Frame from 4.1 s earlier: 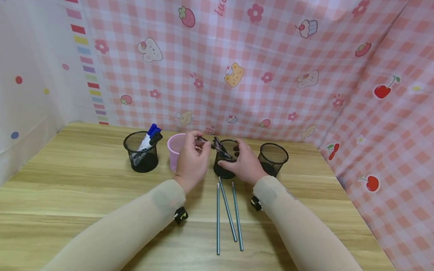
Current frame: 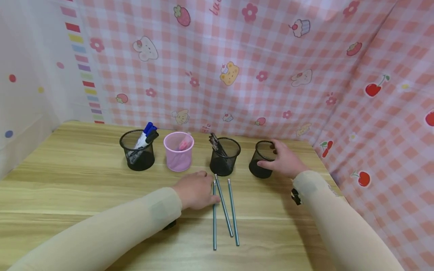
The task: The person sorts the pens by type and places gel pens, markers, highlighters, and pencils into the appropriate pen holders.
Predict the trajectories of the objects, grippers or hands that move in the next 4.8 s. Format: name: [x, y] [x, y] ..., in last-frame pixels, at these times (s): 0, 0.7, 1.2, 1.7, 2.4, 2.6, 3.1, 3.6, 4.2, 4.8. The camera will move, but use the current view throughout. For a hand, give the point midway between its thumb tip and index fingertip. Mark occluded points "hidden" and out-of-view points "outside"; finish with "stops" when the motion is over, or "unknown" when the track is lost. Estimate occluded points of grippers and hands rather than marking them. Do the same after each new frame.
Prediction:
green pencil with eraser: [214, 215] [203, 213] [190, 208] [190, 206] [208, 184] [209, 178] [212, 160] [217, 142] [232, 135] [250, 142]
left hand: [215, 186] [212, 190] [204, 190] [204, 191] [210, 183] [215, 174] [219, 148] [217, 133] [224, 131] [241, 136]

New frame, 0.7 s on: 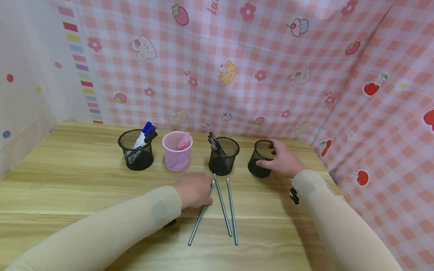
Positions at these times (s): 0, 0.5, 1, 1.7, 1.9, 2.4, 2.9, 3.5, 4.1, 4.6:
green pencil with eraser: [201, 213] [189, 208] [189, 205] [207, 183] [208, 178] [211, 160] [216, 141] [231, 135] [249, 141] [256, 148]
left hand: [211, 190] [203, 189] [203, 190] [209, 183] [214, 174] [217, 148] [215, 132] [223, 131] [239, 136] [246, 141]

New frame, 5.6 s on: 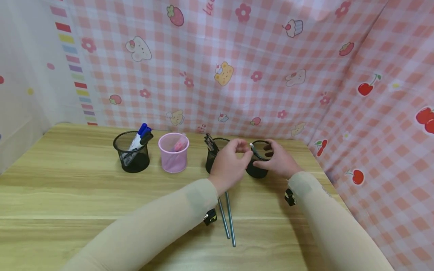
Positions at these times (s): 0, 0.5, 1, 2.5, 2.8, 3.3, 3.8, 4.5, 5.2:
green pencil with eraser: [222, 209] [222, 209] [222, 209] [198, 209] [194, 204] [198, 200] [207, 187] [217, 170] [220, 154]
left hand: [248, 147] [231, 176] [218, 191] [203, 190] [201, 190] [209, 190] [216, 176] [221, 158] [220, 147]

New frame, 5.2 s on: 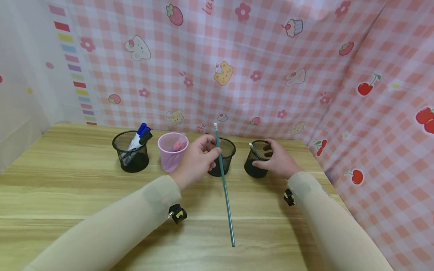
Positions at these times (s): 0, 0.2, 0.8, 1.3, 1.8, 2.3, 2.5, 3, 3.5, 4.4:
green pencil with eraser: [220, 154] [220, 148] [224, 140] [231, 140] [239, 142] [246, 145] [247, 147] [251, 149] [258, 153] [258, 153]
left hand: [220, 147] [219, 143] [220, 136] [224, 136] [231, 138] [237, 140] [239, 141] [243, 144] [245, 144] [242, 160]

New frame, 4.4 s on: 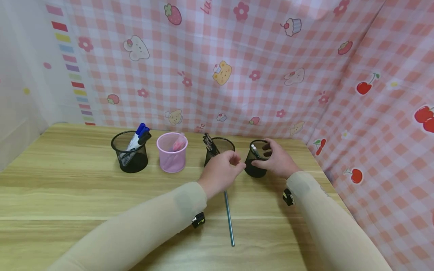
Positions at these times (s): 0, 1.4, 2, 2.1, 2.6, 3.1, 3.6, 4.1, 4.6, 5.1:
green pencil with eraser: [229, 212] [229, 212] [226, 213] [225, 213] [219, 210] [217, 210] [217, 206] [225, 192] [227, 182] [228, 178]
left hand: [241, 160] [228, 196] [226, 198] [226, 198] [224, 196] [226, 193] [227, 191] [233, 178] [234, 167] [234, 163]

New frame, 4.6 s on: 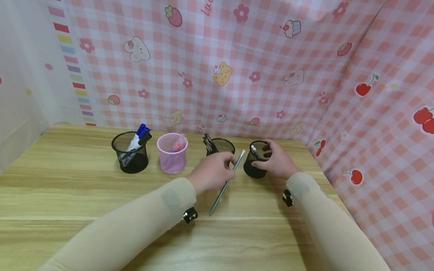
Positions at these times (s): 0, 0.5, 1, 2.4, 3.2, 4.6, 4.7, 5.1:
green pencil with eraser: [227, 182] [228, 178] [229, 176] [229, 147] [231, 141] [245, 147] stops
left hand: [234, 168] [234, 164] [233, 161] [225, 139] [223, 135] [236, 142] stops

